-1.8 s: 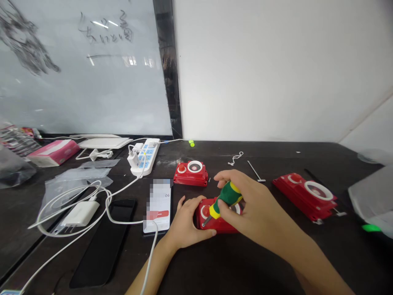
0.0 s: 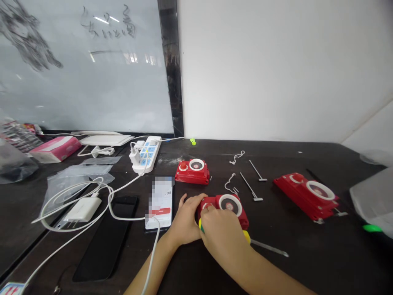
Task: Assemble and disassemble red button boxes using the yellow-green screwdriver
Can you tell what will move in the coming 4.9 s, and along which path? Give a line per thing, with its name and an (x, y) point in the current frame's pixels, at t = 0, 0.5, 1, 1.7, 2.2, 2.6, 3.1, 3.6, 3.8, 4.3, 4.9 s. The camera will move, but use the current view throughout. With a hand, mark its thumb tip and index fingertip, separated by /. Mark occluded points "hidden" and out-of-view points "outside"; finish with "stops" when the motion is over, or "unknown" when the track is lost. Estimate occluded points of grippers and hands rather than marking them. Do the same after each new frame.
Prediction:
yellow-green screwdriver: (244, 238) (237, 223) (231, 209) (245, 181) (276, 175) (223, 180) (219, 178) (211, 178) (211, 178) (206, 176) (203, 175)
left hand: (207, 226)/(210, 199) (207, 225)/(210, 198) (214, 230)/(208, 197) (214, 229)/(207, 197) (215, 233)/(206, 196) (219, 237)/(205, 197) stops

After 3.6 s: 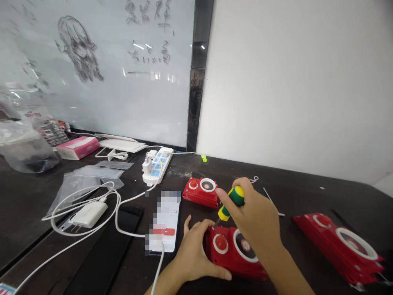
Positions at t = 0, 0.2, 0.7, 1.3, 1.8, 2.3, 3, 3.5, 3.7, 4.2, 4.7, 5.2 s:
yellow-green screwdriver: (228, 207) (228, 207) (223, 204) (221, 203) (221, 203) (220, 205) (219, 203) (219, 202) (217, 201) (220, 203) (217, 202) (220, 201)
right hand: (220, 191)/(234, 194) (218, 193)/(230, 194) (215, 198)/(224, 191) (220, 197)/(223, 185) (215, 196)/(227, 191) (213, 201)/(223, 189) (217, 191)/(219, 189) (214, 192)/(217, 187) (217, 191)/(214, 184) (219, 193)/(222, 186) (220, 190)/(217, 185) (231, 186)/(218, 188)

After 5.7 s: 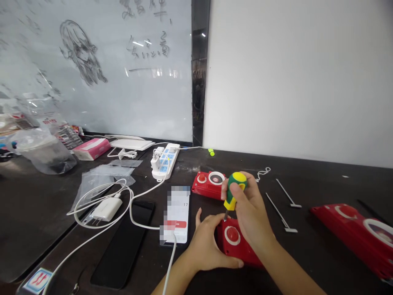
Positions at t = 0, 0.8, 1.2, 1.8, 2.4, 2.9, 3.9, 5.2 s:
yellow-green screwdriver: (233, 194) (229, 193) (230, 192) (233, 193) (231, 191) (234, 191) (243, 186) (284, 181)
right hand: (232, 180)/(233, 178) (228, 181)/(228, 178) (236, 178)/(228, 179) (229, 181)/(235, 176) (238, 177)/(232, 175) (229, 182)/(236, 176) (250, 172)/(248, 168) (286, 164)/(300, 171)

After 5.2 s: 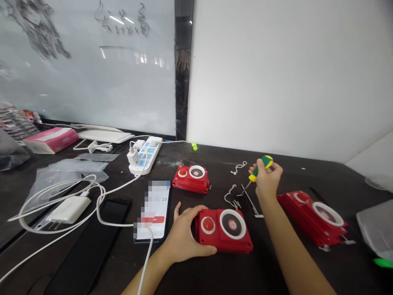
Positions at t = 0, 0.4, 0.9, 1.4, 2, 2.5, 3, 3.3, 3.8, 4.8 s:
yellow-green screwdriver: (257, 172) (259, 172) (257, 173) (259, 169) (291, 203) (296, 229) (292, 228) (291, 228) (311, 232) (311, 232)
red button box cover with white rings: (223, 229) (224, 229) (224, 229) (223, 228) (224, 224) (224, 226) (225, 228) (225, 229) (224, 228) (264, 201)
left hand: (216, 253)/(209, 209) (215, 254)/(209, 210) (214, 253)/(208, 209) (214, 252)/(208, 209) (215, 246)/(207, 206) (214, 249)/(208, 209) (215, 248)/(209, 209) (215, 249)/(209, 209) (216, 249)/(209, 209) (214, 240)/(213, 212)
right hand: (259, 157)/(270, 163) (264, 157)/(270, 162) (265, 156)/(267, 162) (263, 153)/(265, 156) (297, 216)/(299, 207) (296, 240)/(300, 234) (292, 241)/(292, 230) (293, 241)/(292, 230) (268, 250)/(277, 217) (274, 221)/(281, 197)

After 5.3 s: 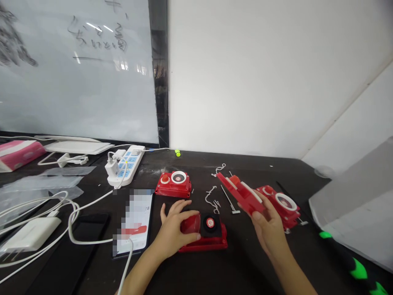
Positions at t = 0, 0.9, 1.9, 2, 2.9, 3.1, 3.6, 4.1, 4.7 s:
red button box cover with white rings: (242, 194) (243, 194) (243, 196) (243, 196) (200, 213) (184, 207) (182, 211) (179, 208) (179, 214)
left hand: (195, 236)/(200, 215) (217, 236)/(214, 213) (219, 234)/(211, 213) (218, 234)/(211, 214) (216, 245)/(189, 178) (200, 226)/(186, 182) (196, 220)/(185, 197) (191, 218)/(183, 197) (193, 220)/(183, 202)
right hand: (252, 210)/(252, 192) (254, 208)/(254, 192) (255, 210)/(252, 192) (255, 209)/(252, 192) (215, 237)/(226, 193) (200, 228)/(200, 187) (196, 210)/(197, 202) (190, 206)/(198, 202) (190, 206)/(200, 204)

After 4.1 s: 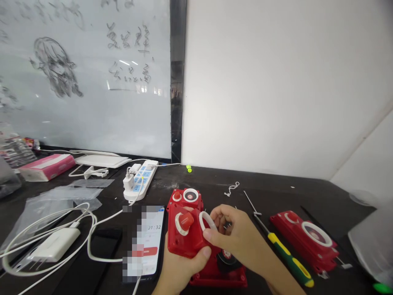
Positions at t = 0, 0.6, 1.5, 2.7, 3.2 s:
red button box cover with white rings: (192, 231) (193, 239) (191, 240) (199, 242) (197, 240)
left hand: (205, 244)/(196, 219) (207, 247)/(195, 224) (202, 252)/(192, 221) (191, 234)/(205, 223) (191, 224)/(201, 218)
right hand: (204, 231)/(211, 227) (204, 231)/(215, 229) (200, 238)/(216, 233) (202, 249)/(221, 239) (203, 249)/(206, 230)

